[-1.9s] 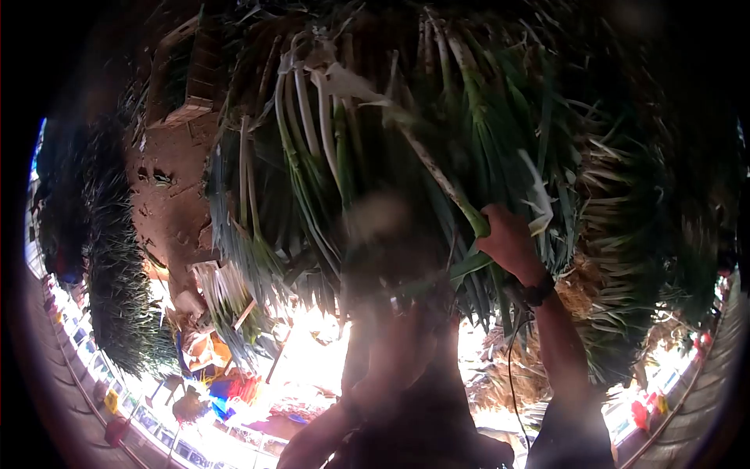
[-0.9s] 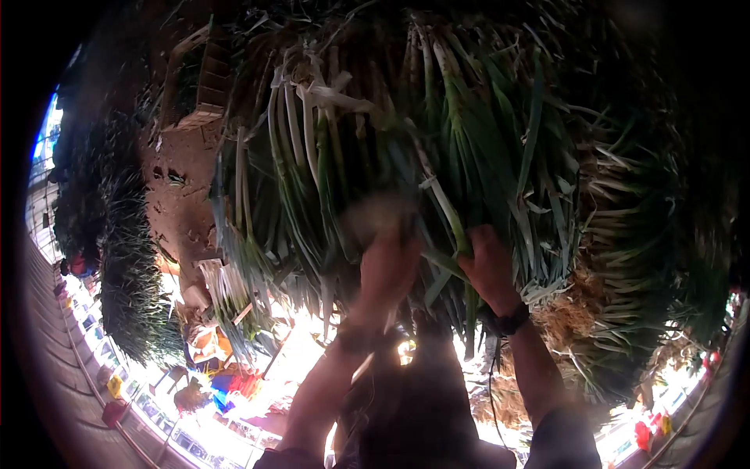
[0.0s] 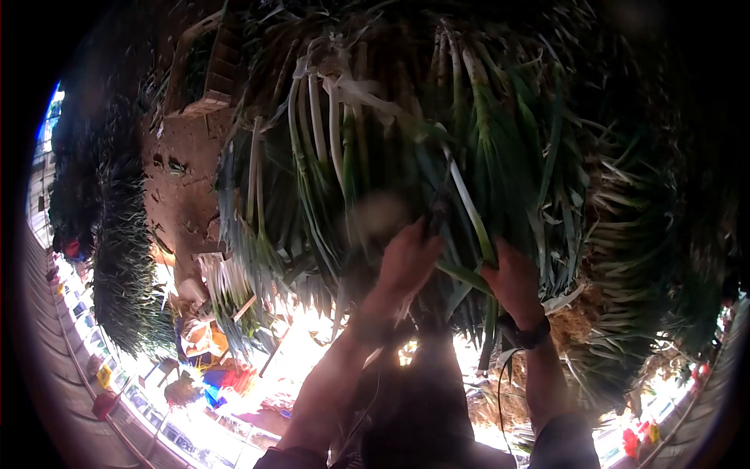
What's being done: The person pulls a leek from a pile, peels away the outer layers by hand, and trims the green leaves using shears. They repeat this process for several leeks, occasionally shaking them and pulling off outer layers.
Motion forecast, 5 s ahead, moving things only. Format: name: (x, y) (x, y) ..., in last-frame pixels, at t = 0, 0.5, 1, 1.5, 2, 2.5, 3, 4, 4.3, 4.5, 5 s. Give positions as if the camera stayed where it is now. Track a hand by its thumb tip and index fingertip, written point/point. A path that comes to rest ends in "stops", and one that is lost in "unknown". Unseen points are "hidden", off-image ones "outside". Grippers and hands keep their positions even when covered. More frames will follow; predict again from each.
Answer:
metal shears: (437, 209) (406, 278) (173, 262) (312, 250) (438, 264) (476, 309) (486, 244) (284, 240) (324, 230) (378, 247) (410, 244)
slender leek: (480, 232) (486, 226) (239, 219) (243, 208) stops
thick leek: (482, 106) (482, 106) (482, 106) (485, 110) (495, 154) (496, 234) (486, 249) (416, 179) (356, 195) (371, 188) (371, 188)
left hand: (438, 234)/(428, 223) (395, 319)/(392, 284) (196, 318)/(176, 292) (313, 301)/(296, 267) (419, 325)/(405, 279) (479, 340)/(471, 309) (485, 277)/(472, 265) (293, 286)/(278, 244) (331, 291)/(309, 249) (370, 306)/(345, 257) (398, 307)/(381, 256)
right hand: (485, 262)/(495, 238) (472, 293)/(480, 263) (233, 246)/(245, 222) (487, 138)/(502, 119) (492, 200)/(511, 154) (488, 304)/(515, 253) (486, 324)/(511, 274) (393, 294)/(436, 187) (396, 199)/(412, 153) (490, 163)/(501, 139) (478, 55)/(503, 26)

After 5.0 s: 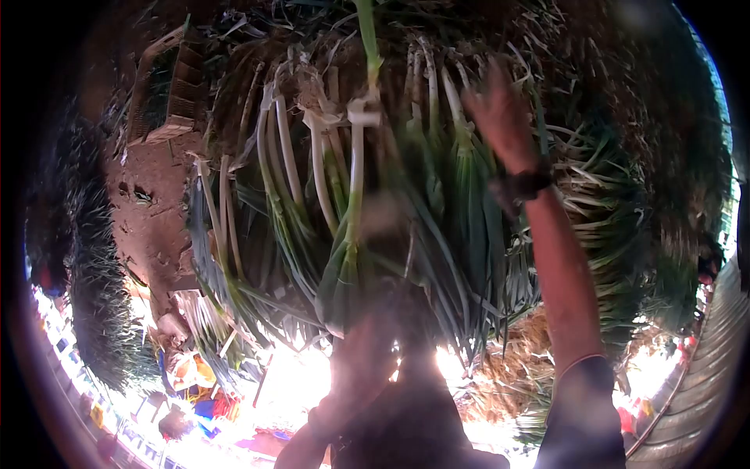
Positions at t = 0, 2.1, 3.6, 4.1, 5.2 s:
metal shears: (402, 293) (402, 335) (475, 280) (479, 242) (235, 319)
thick leek: (463, 141) (473, 263) (333, 229) stops
slender leek: hidden hidden (502, 278) (509, 280) (329, 318)
left hand: (397, 352)/(376, 309) (411, 376)/(412, 352) (477, 309)/(463, 284) (484, 265)/(470, 251) (263, 365)/(241, 334)
right hand: (463, 88)/(491, 57) (474, 368)/(519, 304) (483, 334)/(508, 298) (492, 331)/(513, 292) (330, 388)/(314, 323)

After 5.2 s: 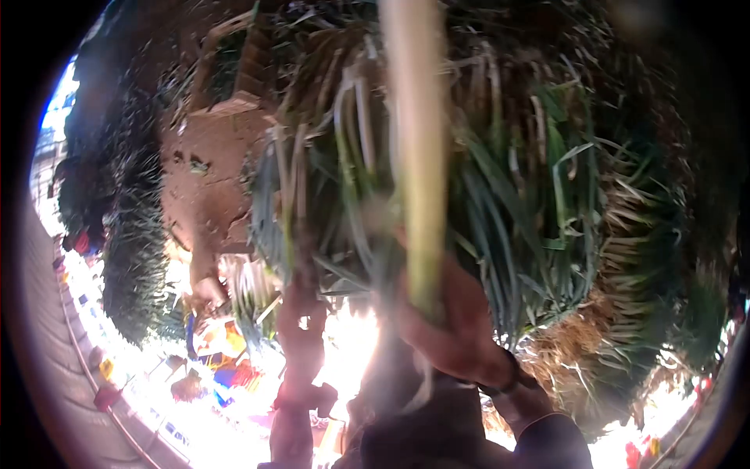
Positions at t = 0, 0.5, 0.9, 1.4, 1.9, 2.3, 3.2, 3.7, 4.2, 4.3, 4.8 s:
metal shears: (302, 258) (264, 284) (339, 266) (465, 260) (511, 266) (504, 309) (507, 265) (504, 285) (522, 315) (529, 313) (531, 256)
slender leek: (424, 223) (288, 239) (309, 216) (309, 216) (309, 216) (309, 216) hidden hidden hidden hidden hidden
leafy leek: hidden hidden hidden (551, 150) (605, 194) (545, 256) (549, 247) (555, 246) (558, 246) (559, 250) (542, 266)
left hand: (321, 306)/(304, 274) (283, 327)/(270, 300) (346, 321)/(335, 286) (461, 312)/(450, 278) (500, 320)/(490, 283) (492, 351)/(492, 323) (510, 300)/(493, 276) (504, 327)/(487, 295) (506, 347)/(511, 320) (508, 349)/(516, 323) (534, 278)/(522, 252)
right hand: (401, 309)/(402, 239) (314, 262)/(324, 249) (345, 249)/(349, 223) (551, 143)/(562, 131) (592, 241)/(588, 222) (527, 305)/(545, 273) (538, 263)/(546, 250) (607, 263)/(611, 247) (538, 268)/(558, 243) (540, 284)/(561, 257) (527, 312)/(548, 280)

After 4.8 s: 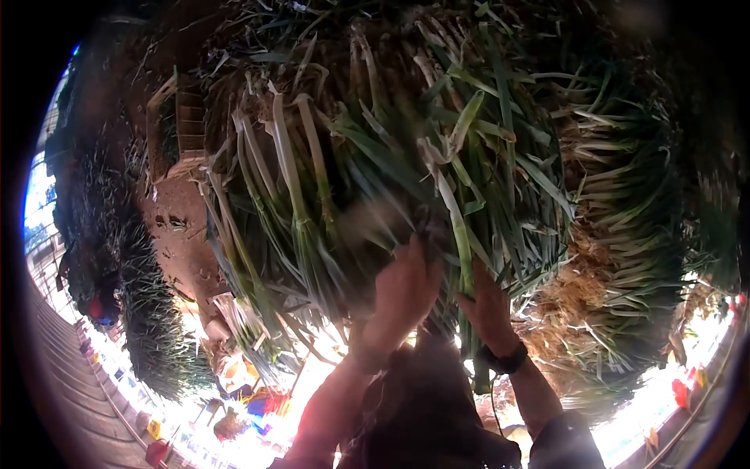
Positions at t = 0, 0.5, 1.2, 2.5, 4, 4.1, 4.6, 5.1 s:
metal shears: (428, 237) (354, 262) (422, 260) (439, 229) (377, 255) (388, 258) (401, 269) (383, 293)
leafy leek: (462, 240) (402, 229) (303, 209) (303, 209) hidden hidden hidden hidden
slender leek: hidden hidden (482, 160) (463, 243) (318, 201) stops
thick leek: hidden hidden hidden hidden (452, 155) (454, 156) (490, 184) (440, 246)
left hand: (436, 261)/(417, 235) (357, 288)/(354, 259) (417, 312)/(397, 277) (442, 258)/(430, 239) (382, 311)/(363, 271) (391, 311)/(372, 269) (395, 324)/(382, 293) (386, 344)/(369, 312)
right hand: (460, 295)/(476, 254) (393, 291)/(404, 254) (480, 178)/(492, 157) (475, 301)/(485, 252) (473, 166)/(476, 149) (453, 163)/(456, 144) (485, 195)/(494, 183) (425, 263)/(433, 258)

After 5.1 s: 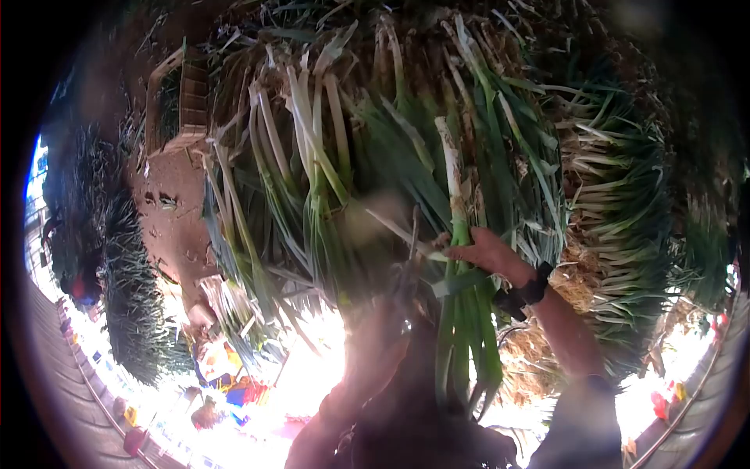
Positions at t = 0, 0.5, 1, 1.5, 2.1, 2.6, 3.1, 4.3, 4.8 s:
metal shears: (407, 276) (437, 307) (427, 196) (428, 218) (336, 231) (423, 229) (422, 262) (415, 216) (379, 262)
thick leek: (461, 234) (449, 231) (463, 235) (482, 219) (371, 223) stops
long white leek: hidden hidden hidden hidden (472, 125) (482, 146) (466, 201) (443, 207) (446, 209)
left hand: (409, 328)/(390, 294) (435, 343)/(433, 310) (436, 209)/(424, 198) (430, 252)/(417, 225) (355, 274)/(325, 241) (423, 284)/(402, 239) (422, 318)/(405, 278) (413, 242)/(399, 219) (387, 305)/(369, 274)
right hand: (447, 249)/(452, 245) (454, 274)/(465, 257) (474, 278)/(476, 256) (494, 264)/(492, 242) (422, 259)/(413, 241) (485, 153)/(492, 144) (475, 222)/(474, 206) (447, 218)/(452, 222) (508, 87)/(501, 79)

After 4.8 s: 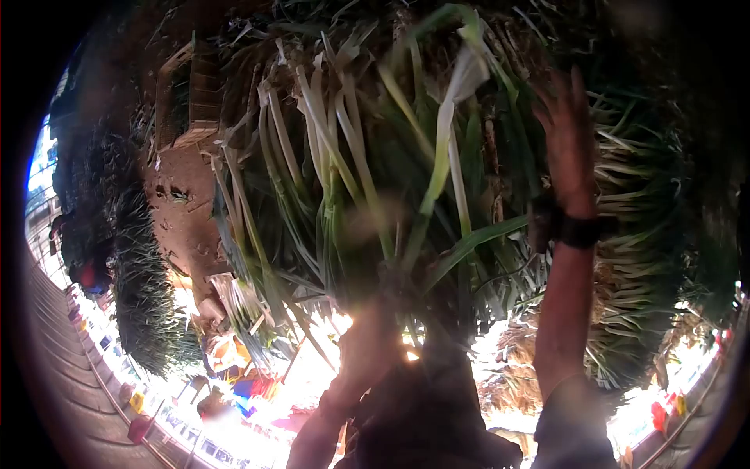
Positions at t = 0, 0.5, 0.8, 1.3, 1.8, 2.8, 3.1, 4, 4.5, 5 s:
metal shears: (393, 281) (416, 244) (303, 257) (443, 280) (475, 296) (446, 287) (432, 239) (444, 200) (446, 204) (319, 255)
long white leek: (465, 229) (455, 223) (373, 252) stops
leafy leek: (497, 199) (497, 199) (497, 199) (497, 199) (562, 251) (504, 274) (504, 262) (496, 233) (475, 222) (383, 182)
left hand: (399, 326)/(382, 293) (411, 288)/(399, 259) (325, 297)/(303, 260) (440, 328)/(422, 287) (467, 351)/(462, 311) (443, 331)/(431, 303) (442, 273)/(424, 239) (449, 223)/(432, 205) (441, 234)/(428, 209) (342, 297)/(322, 256)
right hand: (541, 104)/(532, 92) (445, 239)/(461, 217) (373, 280)/(388, 257) (505, 287)/(510, 280) (524, 265)/(532, 253) (474, 280)/(483, 252) (479, 276)/(482, 248) (473, 251)/(493, 211) (457, 243)/(469, 219) (390, 237)/(397, 197)

